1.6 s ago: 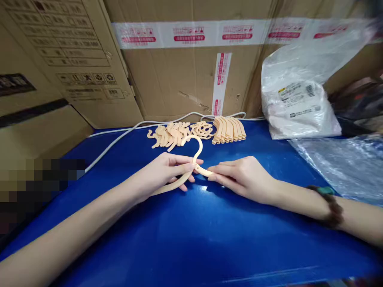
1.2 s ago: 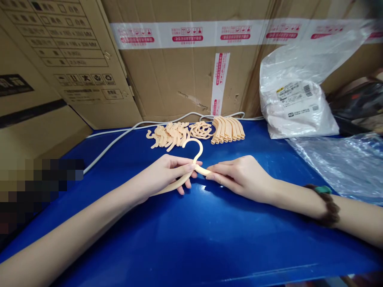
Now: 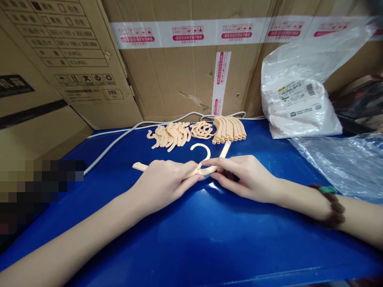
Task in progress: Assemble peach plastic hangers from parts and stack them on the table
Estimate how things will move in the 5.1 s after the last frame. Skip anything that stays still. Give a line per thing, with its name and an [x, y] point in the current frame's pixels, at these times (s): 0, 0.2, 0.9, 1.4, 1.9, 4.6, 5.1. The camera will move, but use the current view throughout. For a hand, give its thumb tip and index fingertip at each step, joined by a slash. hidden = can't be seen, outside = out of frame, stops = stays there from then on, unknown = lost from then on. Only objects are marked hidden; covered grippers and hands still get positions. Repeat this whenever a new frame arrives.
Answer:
peach folding plastic hanger: [199, 168] [203, 170] [205, 168] [213, 160] [213, 162] stops
left hand: [199, 176]/[191, 179] [201, 180]/[195, 181] [204, 186]/[197, 184] [198, 177]/[199, 175] [193, 173]/[200, 171] unknown
right hand: [215, 177]/[202, 167] [215, 174]/[203, 166] [215, 167]/[210, 170] [221, 157]/[223, 157] [227, 155]/[222, 156] unknown

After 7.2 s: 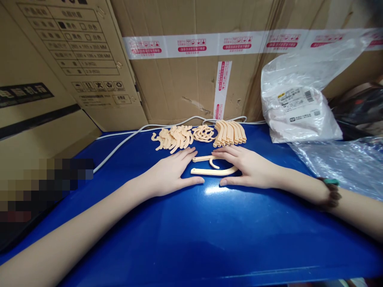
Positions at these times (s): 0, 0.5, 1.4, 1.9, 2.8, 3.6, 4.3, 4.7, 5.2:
small peach hanger clip piece: hidden hidden hidden [169, 141] [185, 139] [199, 154] [193, 163] [188, 163] [185, 161]

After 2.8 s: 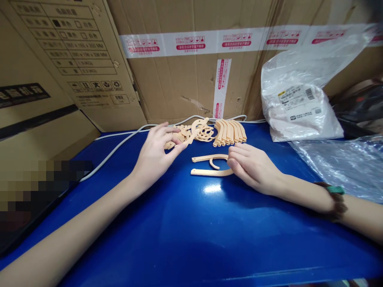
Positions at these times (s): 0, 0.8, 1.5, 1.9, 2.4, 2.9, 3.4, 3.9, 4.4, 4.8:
peach folding plastic hanger: [215, 165] [215, 165] [215, 165] [215, 164] [216, 164] [215, 161] [221, 157] [222, 155] [226, 153] [226, 153]
small peach hanger clip piece: [184, 139] [199, 154] [193, 163] [187, 164] [185, 162] [190, 160] [192, 160] [193, 161] [193, 165] [196, 168]
left hand: [185, 144]/[180, 149] [191, 154]/[190, 154] [200, 165]/[189, 166] [196, 166]/[192, 164] [195, 160]/[194, 154] [199, 158]/[202, 153] [199, 156]/[205, 150] [199, 157]/[202, 146] [201, 163]/[195, 177] [202, 168]/[197, 178]
right hand: [230, 161]/[235, 174] [223, 162]/[218, 161] [229, 167]/[222, 173] [225, 170]/[220, 172] [219, 177]/[220, 177] [219, 176]/[219, 175] [221, 176]/[208, 169] [219, 176]/[212, 170] [221, 171]/[214, 167] [220, 172]/[213, 166]

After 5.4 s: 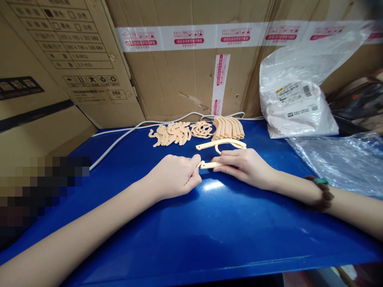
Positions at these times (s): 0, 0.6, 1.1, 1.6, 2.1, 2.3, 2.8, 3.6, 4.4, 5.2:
peach folding plastic hanger: [221, 152] [220, 153] [220, 154] [220, 155] [219, 152] [219, 151] [215, 150] [215, 152] [214, 157] [215, 159]
small peach hanger clip piece: [194, 167] [195, 169] hidden hidden hidden hidden hidden [192, 168] [189, 167] [167, 157]
left hand: [196, 171]/[191, 174] [203, 172]/[192, 170] [204, 168]/[189, 170] [204, 169]/[190, 172] [202, 172]/[189, 173] [202, 170]/[190, 171] [202, 174]/[191, 174] [197, 167]/[191, 168] [195, 167]/[193, 166] [186, 171]/[186, 174]
right hand: [216, 170]/[210, 165] [216, 170]/[209, 167] [216, 171]/[211, 171] [216, 171]/[210, 170] [216, 172]/[207, 169] [216, 169]/[208, 165] [215, 169]/[209, 163] [217, 163]/[213, 160] [221, 152]/[215, 157] [219, 154]/[216, 157]

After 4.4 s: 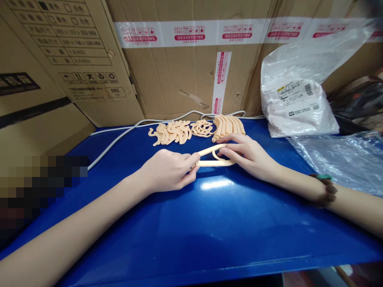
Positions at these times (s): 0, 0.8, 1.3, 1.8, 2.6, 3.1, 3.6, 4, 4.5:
peach folding plastic hanger: [215, 156] [216, 159] [218, 157] [220, 156] [221, 156] [220, 157] [218, 158] [216, 164] [210, 170]
small peach hanger clip piece: [190, 167] [167, 156] [182, 152] [194, 148] [203, 162] [196, 166] [200, 161] [204, 157] [205, 159]
left hand: [196, 166]/[193, 165] [187, 170]/[186, 173] [187, 166]/[193, 169] [190, 162]/[202, 164] [201, 167]/[194, 165] [206, 172]/[198, 167] [201, 167]/[203, 160] [197, 164]/[200, 150] [204, 164]/[202, 153]
right hand: [223, 151]/[216, 156] [220, 153]/[217, 157] [223, 149]/[220, 154] [229, 142]/[226, 153] [226, 143]/[226, 153] [224, 148]/[225, 153] [222, 155]/[222, 157] [217, 168]/[222, 169] [218, 183]/[216, 175]

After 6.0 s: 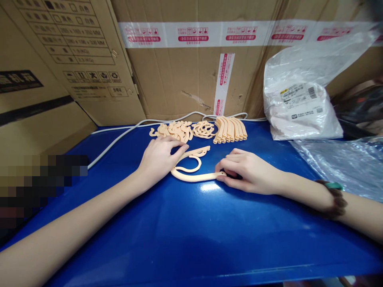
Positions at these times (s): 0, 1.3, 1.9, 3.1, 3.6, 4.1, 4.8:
small peach hanger clip piece: hidden [170, 127] [208, 148] [234, 162] [226, 146] [235, 162] [237, 179]
left hand: [188, 146]/[186, 148] [166, 128]/[166, 126] [199, 148]/[200, 146] [208, 168]/[219, 157] [201, 165]/[202, 162] [202, 167]/[200, 157] [201, 167]/[201, 159]
right hand: [220, 179]/[219, 179] [219, 178]/[219, 177] [220, 174]/[210, 141] [237, 158]/[223, 161] [232, 159]/[223, 164] [228, 157]/[217, 156] [223, 172]/[221, 167]

